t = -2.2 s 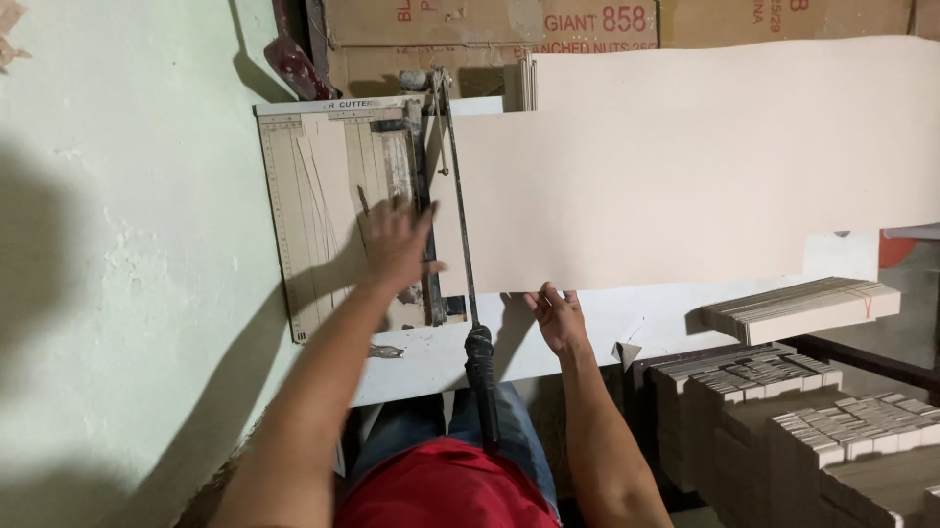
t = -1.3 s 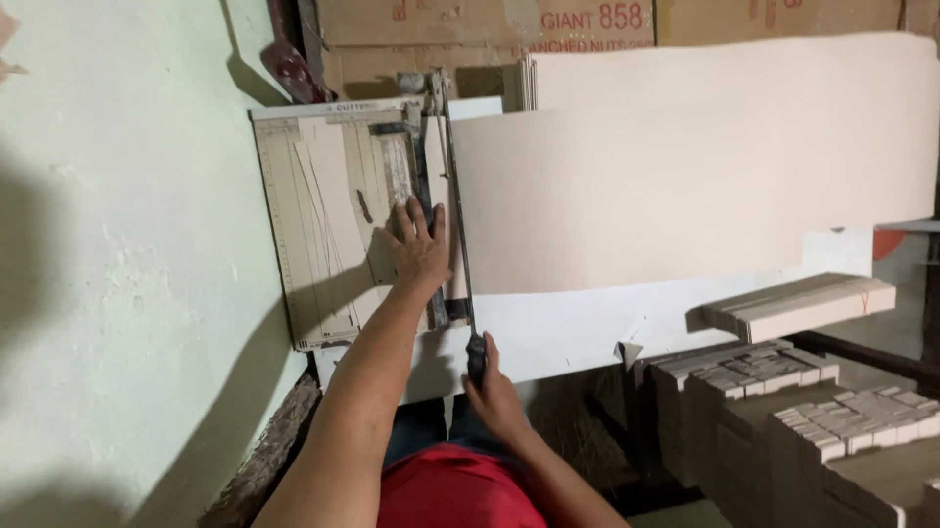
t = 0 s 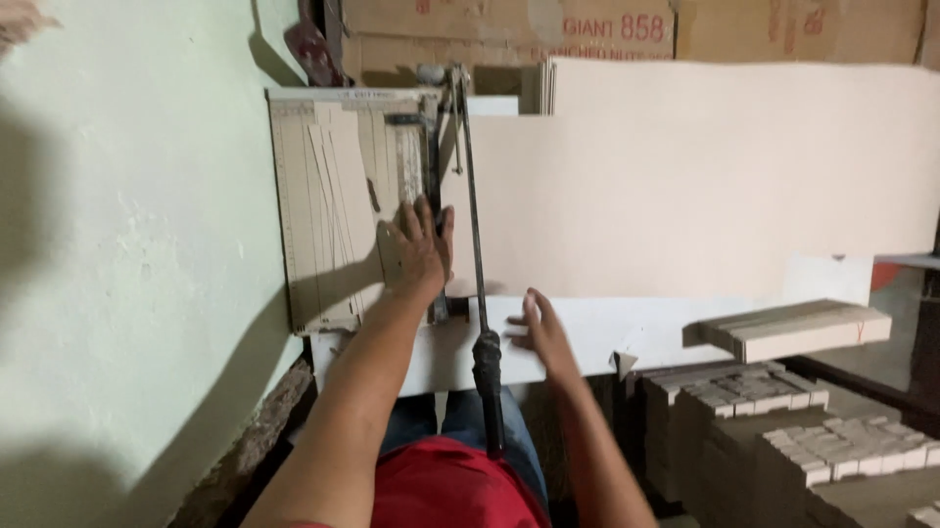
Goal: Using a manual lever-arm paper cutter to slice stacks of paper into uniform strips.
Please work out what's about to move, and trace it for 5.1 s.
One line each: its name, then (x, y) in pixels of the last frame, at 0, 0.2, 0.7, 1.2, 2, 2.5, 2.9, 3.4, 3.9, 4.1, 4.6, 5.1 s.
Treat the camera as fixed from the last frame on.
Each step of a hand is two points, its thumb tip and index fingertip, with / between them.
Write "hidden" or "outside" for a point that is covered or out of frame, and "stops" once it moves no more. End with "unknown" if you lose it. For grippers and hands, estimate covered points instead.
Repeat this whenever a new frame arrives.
large beige paper sheet: (617, 205) (617, 205) (617, 205) (641, 218) (620, 203) (620, 203) (620, 203) (611, 209) (592, 199) (602, 202) stops
beige paper strip: hidden hidden hidden hidden hidden (453, 203) (448, 210) (365, 208) stops
left hand: (448, 275)/(450, 205) (441, 276)/(451, 202) (440, 263)/(453, 208) (394, 278)/(399, 270) (453, 278)/(448, 204) (449, 274)/(448, 206) (459, 278)/(451, 239) (426, 255)/(425, 234) (459, 261)/(451, 197) (461, 267)/(448, 198) (448, 268)/(447, 199) (439, 212)/(460, 206)
right hand: (529, 299)/(528, 298) (460, 377)/(508, 319) (507, 360)/(520, 323) (588, 291)/(595, 298) (481, 364)/(506, 314) (462, 366)/(484, 331) (564, 303)/(569, 314) (566, 298)/(576, 295) (553, 288)/(557, 283) (545, 285)/(542, 293) (461, 364)/(481, 327) (528, 346)/(511, 321)

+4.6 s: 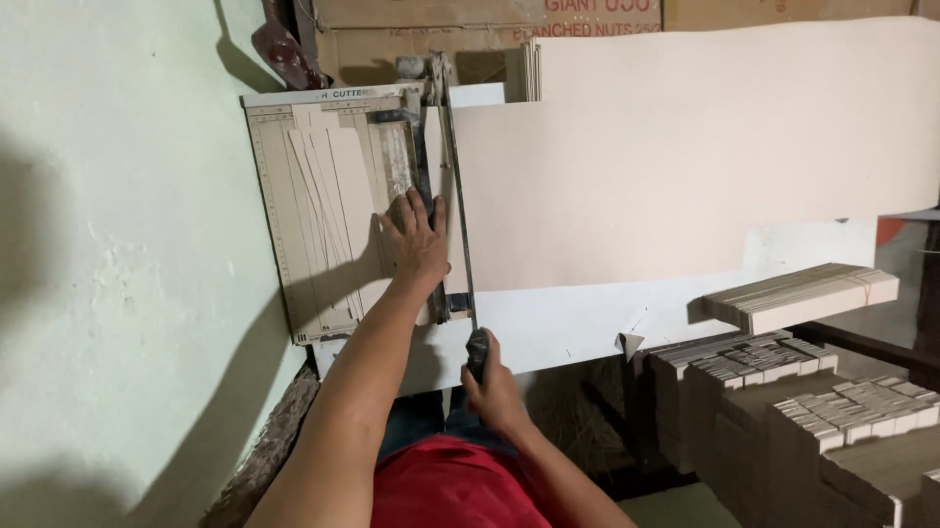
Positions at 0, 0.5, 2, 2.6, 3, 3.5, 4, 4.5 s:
large beige paper sheet: (602, 191) (602, 191) (779, 144) (672, 170) (672, 170) (682, 162) (603, 230) (585, 187)
pile of beige paper strips: (329, 198) (329, 198) (345, 194) (346, 214) (352, 219) (348, 208) stops
left hand: (443, 266)/(437, 196) (430, 210)/(451, 202) (364, 228)/(325, 217) (376, 281)/(333, 263) (359, 279)/(332, 259) (359, 256)/(323, 246) (400, 278)/(378, 244) (458, 276)/(443, 209)
right hand: (465, 364)/(482, 325) (530, 348)/(512, 320) (925, 35)/outside (499, 272)/(492, 246) (466, 281)/(464, 260) (614, 252)/(620, 258) (538, 304)/(544, 308) (521, 272)/(523, 272)

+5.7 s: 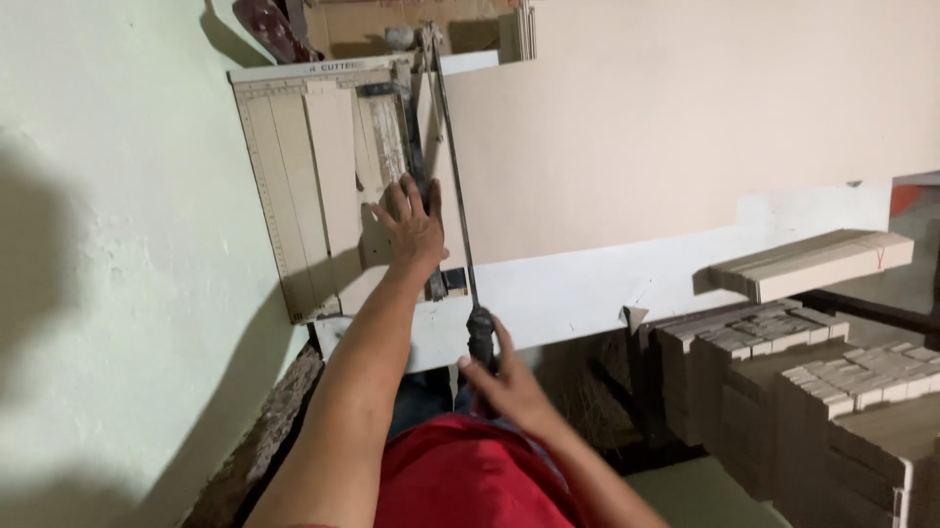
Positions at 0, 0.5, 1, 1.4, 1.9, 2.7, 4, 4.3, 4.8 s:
large beige paper sheet: (587, 154) (587, 154) (587, 154) (605, 177) (569, 157) (585, 154) (594, 158) (589, 182) (562, 180)
beige paper strip: hidden (441, 168) (433, 187) (334, 184) (335, 184) (335, 184) hidden hidden hidden
beige paper strip: hidden hidden hidden hidden hidden (440, 169) (348, 187) (341, 188) (338, 187)
left hand: (444, 256)/(434, 184) (446, 254)/(434, 184) (459, 273)/(444, 290) (371, 253)/(369, 244) (452, 244)/(438, 178) (441, 250)/(437, 180) (392, 272)/(393, 270) (384, 250)/(382, 230) (434, 237)/(427, 201)
right hand: (463, 359)/(487, 314) (472, 351)/(489, 310) (551, 283)/(555, 283) (585, 266)/(592, 262) (547, 249)/(552, 245) (472, 355)/(490, 306) (576, 248)/(587, 257) (583, 272)/(582, 274) (554, 275)/(555, 273)

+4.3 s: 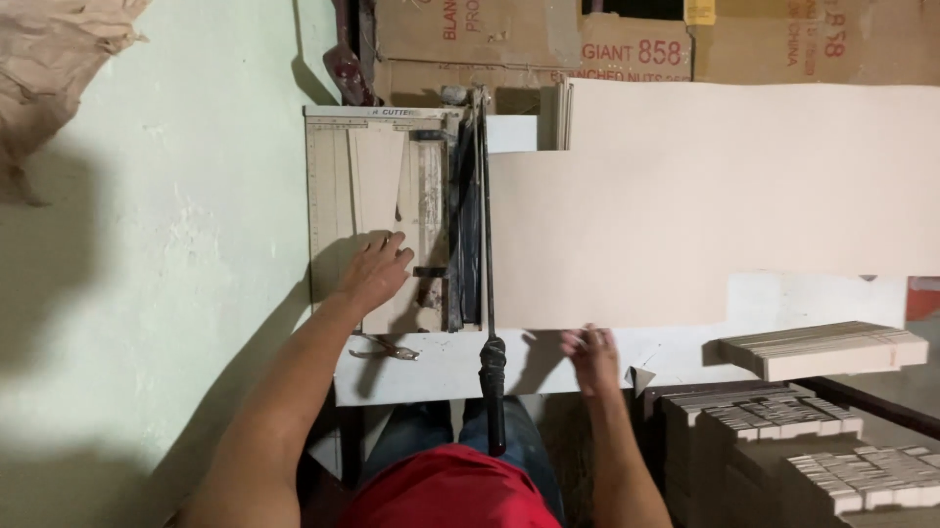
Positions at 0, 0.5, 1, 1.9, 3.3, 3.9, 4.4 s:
cutter lever arm with black handle: (491, 308) (491, 308) (491, 308) (491, 308) (484, 301) (482, 286) (487, 307)
large beige paper sheet: (605, 238) (581, 232) (578, 216) stops
beige paper strip: hidden hidden hidden (474, 226) (374, 209) stops
beige paper strip: hidden hidden hidden hidden hidden (472, 212) (427, 220)
left hand: (408, 273)/(409, 255) (456, 268)/(454, 234) (466, 282)/(464, 222) (486, 275)/(484, 267) (454, 286)/(465, 219) (463, 285)/(465, 220) (445, 258)/(462, 254)
right hand: (591, 322)/(590, 324) (563, 320)/(564, 319) (540, 303)/(535, 313) (525, 352)/(518, 333) (460, 383)/(499, 330) (475, 372)/(494, 331) (548, 307)/(551, 316)

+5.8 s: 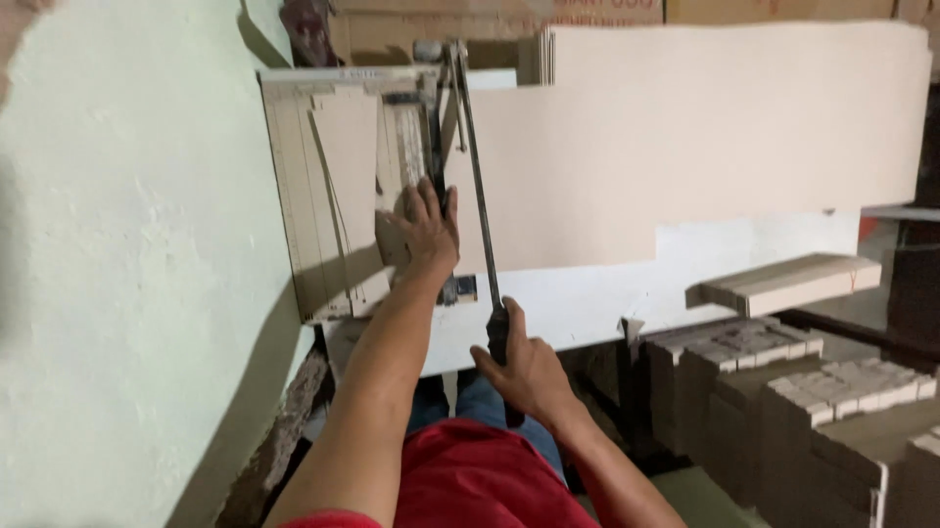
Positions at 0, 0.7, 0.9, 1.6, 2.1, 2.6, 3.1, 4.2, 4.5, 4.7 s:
beige paper strip: hidden (459, 182) (444, 198) (357, 182) (357, 182) (357, 182) (357, 182) hidden hidden hidden
beige paper strip: hidden hidden hidden hidden hidden (455, 186) (432, 192) (343, 196) stops
left hand: (448, 264)/(453, 193) (473, 244)/(469, 213) (460, 274)/(449, 282) (446, 254)/(447, 205) (460, 273)/(449, 199) (454, 267)/(451, 201) (437, 263)/(428, 262) (457, 263)/(447, 197) stops
right hand: (474, 358)/(503, 307) (510, 340)/(520, 303) (555, 278)/(548, 283) (540, 269)/(538, 276) (496, 342)/(517, 301) (478, 357)/(499, 313) (562, 263)/(567, 271) (522, 276)/(520, 289) (481, 371)/(510, 311) (482, 357)/(499, 309)

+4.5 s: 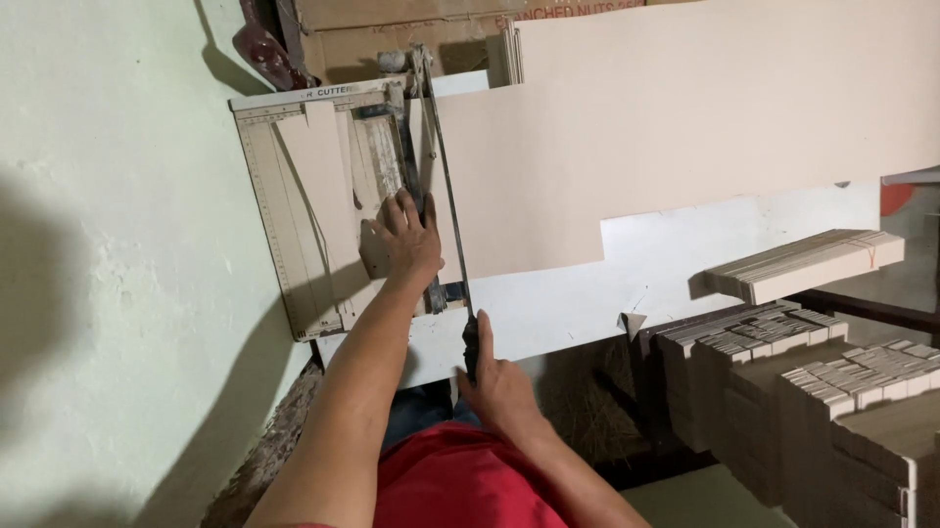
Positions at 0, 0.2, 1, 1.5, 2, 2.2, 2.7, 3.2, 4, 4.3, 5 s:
large beige paper sheet: (514, 179) (514, 179) (524, 185) (495, 187) (494, 185) (503, 185) (503, 185) (503, 185) (516, 188) (486, 199) (487, 180)
beige paper strip: hidden (433, 192) (337, 200) (331, 194) (328, 199) (328, 199) (328, 199) (328, 199) hidden hidden hidden
beige paper strip: hidden hidden hidden hidden hidden hidden (430, 190) (430, 190) (338, 196) stops
left hand: (438, 263)/(427, 201) (437, 263)/(425, 199) (370, 266)/(363, 248) (343, 191)/(304, 159) (456, 274)/(430, 199) (454, 281)/(427, 202) (438, 271)/(428, 201) (438, 271)/(426, 202) (386, 289)/(390, 272) (416, 254)/(411, 213) (437, 263)/(422, 203)
right hand: (460, 375)/(486, 312) (469, 358)/(483, 309) (563, 254)/(562, 265) (519, 265)/(517, 273) (516, 270)/(511, 281) (488, 299)/(492, 293) (468, 358)/(482, 310) (471, 354)/(480, 310) (548, 260)/(548, 267) (514, 278)/(515, 287) (457, 364)/(487, 311)

